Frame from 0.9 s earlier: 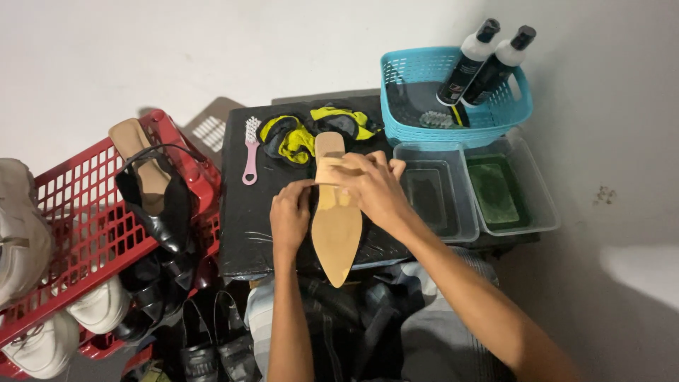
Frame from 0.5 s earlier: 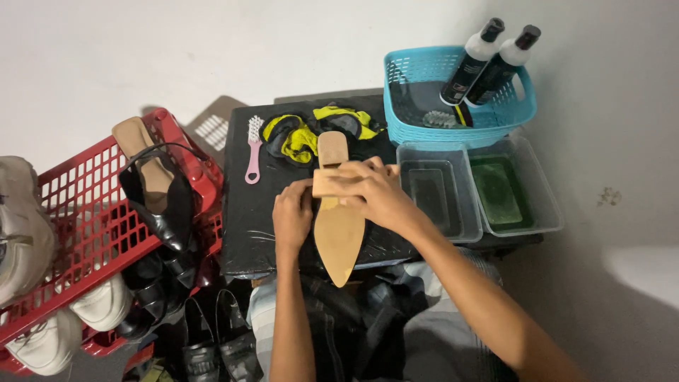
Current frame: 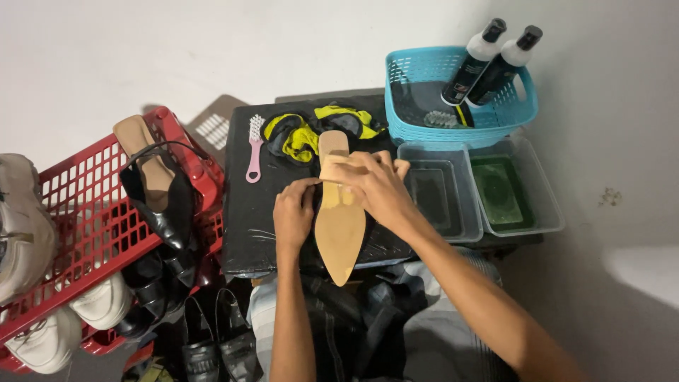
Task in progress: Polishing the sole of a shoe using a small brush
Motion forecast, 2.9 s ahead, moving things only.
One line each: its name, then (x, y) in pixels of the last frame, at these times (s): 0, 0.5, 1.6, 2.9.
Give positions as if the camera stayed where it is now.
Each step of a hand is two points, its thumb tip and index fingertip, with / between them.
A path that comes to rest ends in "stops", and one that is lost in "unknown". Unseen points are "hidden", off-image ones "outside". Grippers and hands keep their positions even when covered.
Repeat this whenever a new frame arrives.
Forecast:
right hand: (348, 190)/(345, 186) (348, 190)/(326, 177) (357, 196)/(341, 190) (368, 189)/(337, 176)

